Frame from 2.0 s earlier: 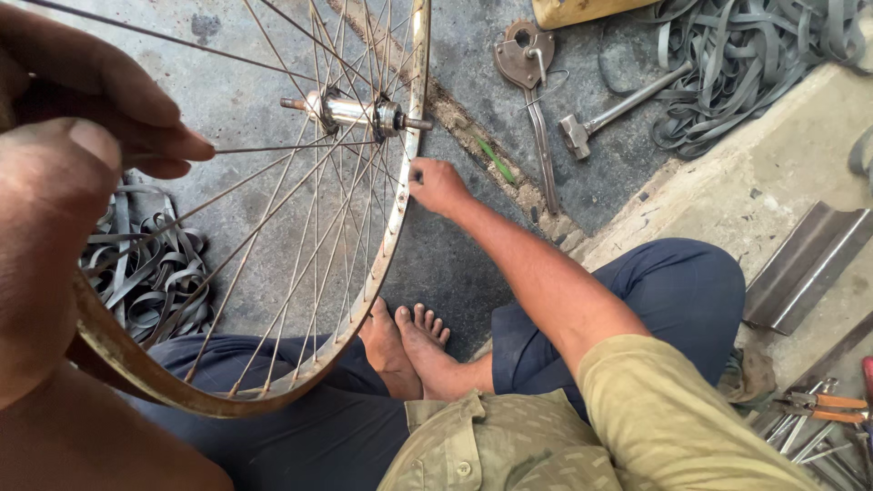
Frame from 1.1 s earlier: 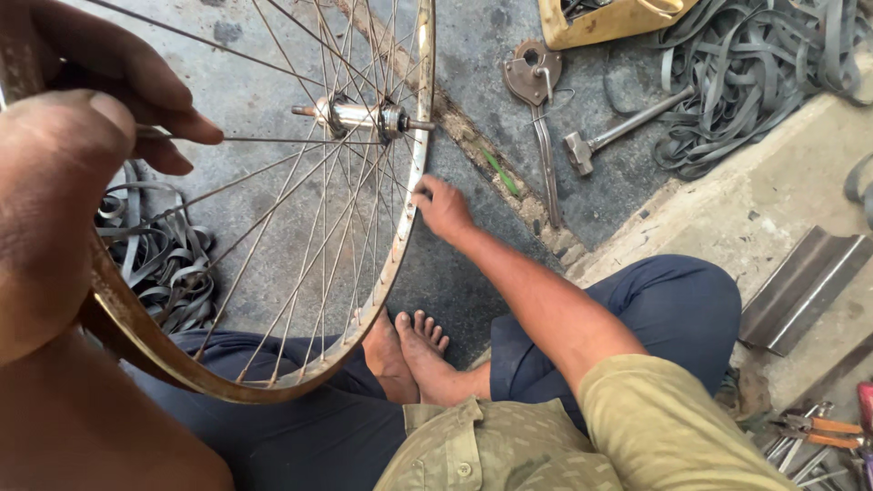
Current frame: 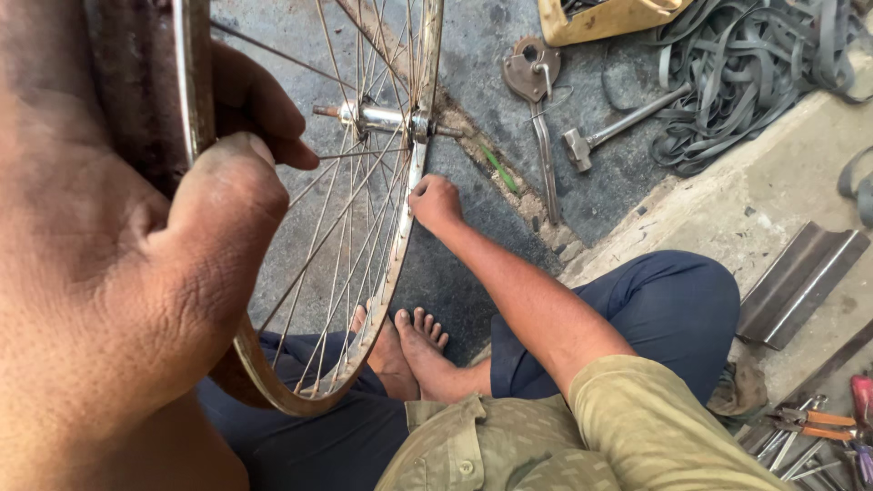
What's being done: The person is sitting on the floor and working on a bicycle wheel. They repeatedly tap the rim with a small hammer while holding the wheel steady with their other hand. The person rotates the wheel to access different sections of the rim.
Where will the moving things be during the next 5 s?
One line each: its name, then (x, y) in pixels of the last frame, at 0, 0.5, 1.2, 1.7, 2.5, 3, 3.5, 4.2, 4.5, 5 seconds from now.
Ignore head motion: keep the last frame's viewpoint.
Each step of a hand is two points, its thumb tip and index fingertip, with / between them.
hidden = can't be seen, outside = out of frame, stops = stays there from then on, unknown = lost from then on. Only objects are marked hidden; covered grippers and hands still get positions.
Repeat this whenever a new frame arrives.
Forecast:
left hand: (257, 163)/(207, 25) (285, 134)/outside (234, 162)/(183, 26) (223, 106)/(247, 26) (191, 130)/(155, 17) (173, 136)/(138, 26) (163, 123)/(126, 10) (253, 151)/(181, 50) (278, 155)/(197, 29) (233, 121)/(184, 3)
right hand: (410, 187)/(415, 188) (408, 182)/(414, 185) (409, 205)/(411, 203) (405, 206)/(405, 203) (405, 208)/(405, 208) (405, 214)/(404, 213) (402, 213)/(404, 212) (411, 207)/(416, 207) (414, 211)/(417, 210) (404, 216)/(410, 214)

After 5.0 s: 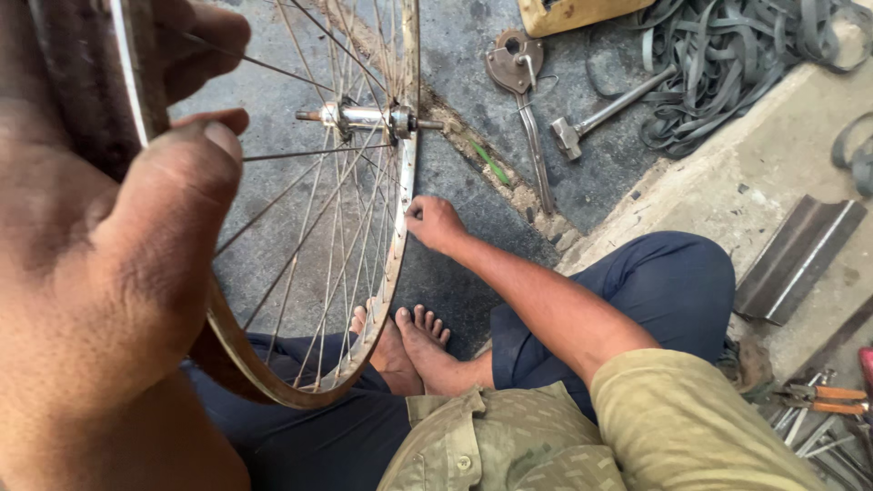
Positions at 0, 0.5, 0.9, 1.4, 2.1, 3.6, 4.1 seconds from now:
spoked metal bicycle wheel: (363, 119) (363, 120) (363, 119) (360, 120) (354, 140) (311, 119) (313, 116)
left hand: (210, 127)/(154, 16) (215, 133)/(156, 18) (208, 133)/(155, 17) (196, 135)/(168, 57) (200, 172)/(172, 64) (74, 216)/(57, 69) (127, 219)/(88, 77)
right hand: (402, 217)/(407, 215) (401, 221)/(405, 218) (395, 237)/(399, 232) (404, 202)/(409, 201) (416, 206)/(418, 205) (390, 185)/(393, 184) (388, 199)/(387, 199)

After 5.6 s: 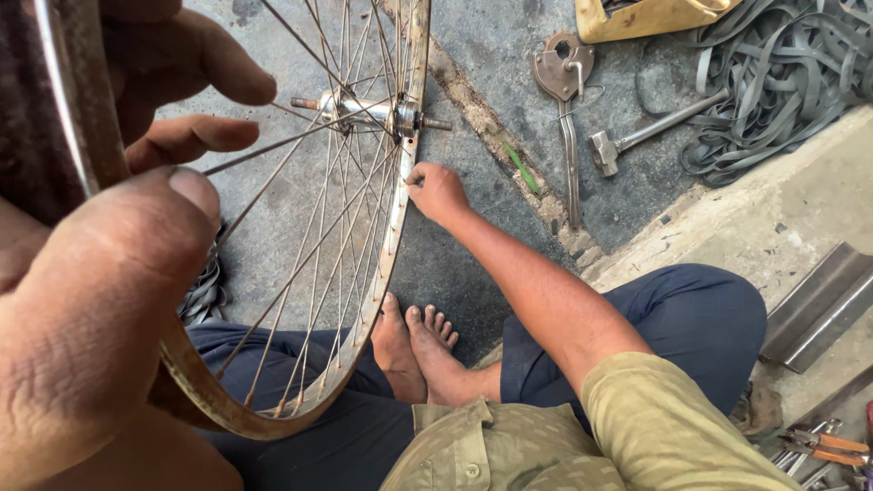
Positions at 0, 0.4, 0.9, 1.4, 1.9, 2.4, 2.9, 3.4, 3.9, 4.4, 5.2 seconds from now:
left hand: (180, 198)/(211, 121) (205, 207)/(233, 188) (212, 183)/(249, 143) (187, 171)/(164, 46) (153, 185)/(193, 117) (137, 174)/(165, 124) (165, 185)/(182, 121) (176, 199)/(185, 124) (177, 206)/(185, 127) (178, 208)/(189, 133) (171, 213)/(192, 147)
right hand: (407, 183)/(408, 179) (406, 187)/(406, 186) (404, 186)/(404, 185) (410, 186)/(407, 185) (408, 191)/(405, 190) (408, 193)/(406, 190) (414, 187)/(415, 185) (418, 198)/(414, 191) (423, 200)/(420, 194) (413, 194)/(412, 193) (409, 201)/(411, 202)

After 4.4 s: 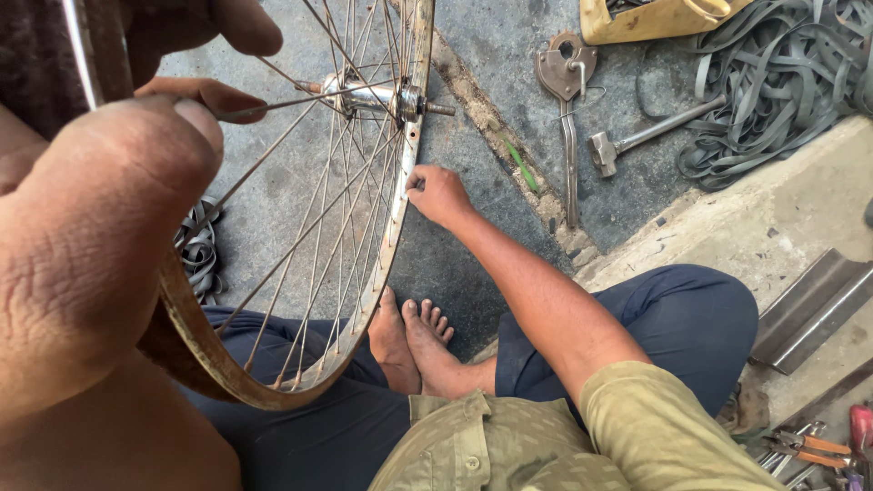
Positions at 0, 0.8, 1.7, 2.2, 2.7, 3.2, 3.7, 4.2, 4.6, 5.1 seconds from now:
spoked metal bicycle wheel: (368, 97) (368, 97) (364, 96) (361, 96) (348, 97) (350, 96) (354, 97) (354, 94) (363, 96) (364, 97)
left hand: (181, 187)/(193, 113) (172, 192)/(195, 128) (164, 155)/(188, 98) (154, 153)/(193, 108) (119, 133)/(156, 100) (113, 139)/(145, 128) (152, 169)/(174, 121) (152, 140)/(184, 101) (151, 92)/(175, 23) (197, 190)/(213, 180)
right hand: (411, 191)/(410, 189) (407, 198)/(409, 198) (400, 195)/(405, 197) (396, 199)/(402, 200) (401, 189)/(401, 185) (397, 198)/(401, 199) (394, 195)/(399, 196) (406, 195)/(408, 190) (395, 199)/(399, 198) (394, 201)/(397, 202)

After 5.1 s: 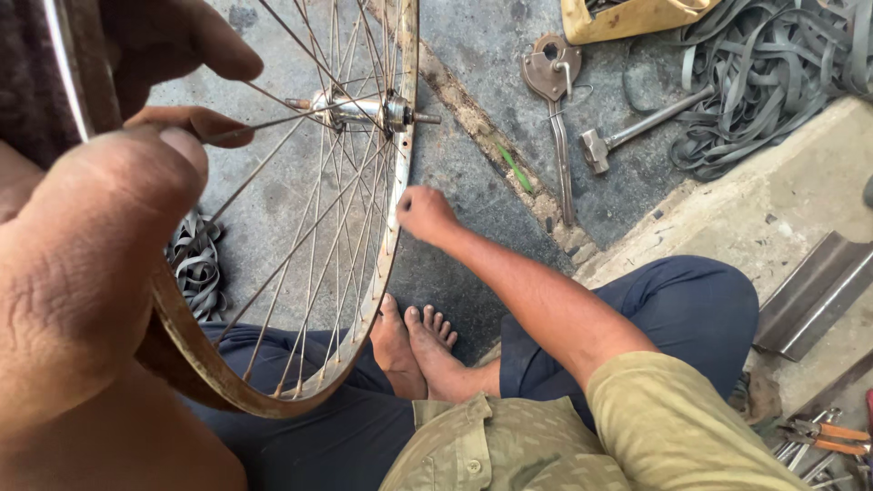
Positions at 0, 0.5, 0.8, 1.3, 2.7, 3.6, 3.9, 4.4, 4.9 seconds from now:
spoked metal bicycle wheel: (356, 110) (352, 111) (348, 109) (350, 109) (346, 110) (338, 104) (343, 104) (339, 106) (327, 106)
left hand: (198, 210)/(214, 200) (166, 187)/(180, 138) (152, 129)/(151, 53) (163, 121)/(197, 95) (136, 157)/(165, 106) (112, 115)/(145, 56) (130, 119)/(168, 64) (133, 118)/(174, 65) (130, 107)/(181, 40)
right hand: (394, 210)/(396, 211) (395, 210)/(396, 209) (394, 216)/(396, 216) (393, 216)/(397, 214) (413, 225)/(408, 220) (418, 209)/(413, 197) (411, 237)/(409, 230) (410, 251)/(405, 243) (411, 249)/(407, 242)

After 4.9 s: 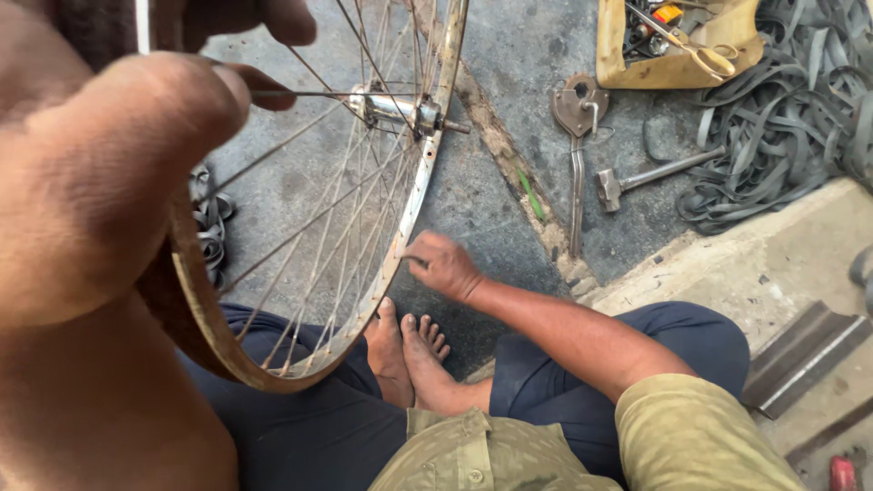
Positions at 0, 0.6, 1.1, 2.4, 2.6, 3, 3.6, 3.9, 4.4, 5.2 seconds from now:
spoked metal bicycle wheel: (390, 109) (394, 113) (398, 115) (412, 123) (406, 121) stops
left hand: (212, 80)/(268, 26) (238, 88)/(286, 64) (272, 123)/(287, 48) (246, 187)/(262, 78) (244, 179)/(281, 96) (219, 142)/(246, 54) (232, 140)/(267, 110) (242, 125)/(264, 59) (254, 123)/(269, 26) (242, 144)/(264, 76)
right hand: (412, 256)/(408, 249) (411, 250)/(412, 244) (427, 226)/(427, 224) (407, 202)/(411, 204) (406, 204)/(411, 206) (412, 205)/(416, 207) (413, 208)/(412, 209) (410, 204)/(411, 204) (408, 204)/(410, 204) (402, 220)/(407, 220)

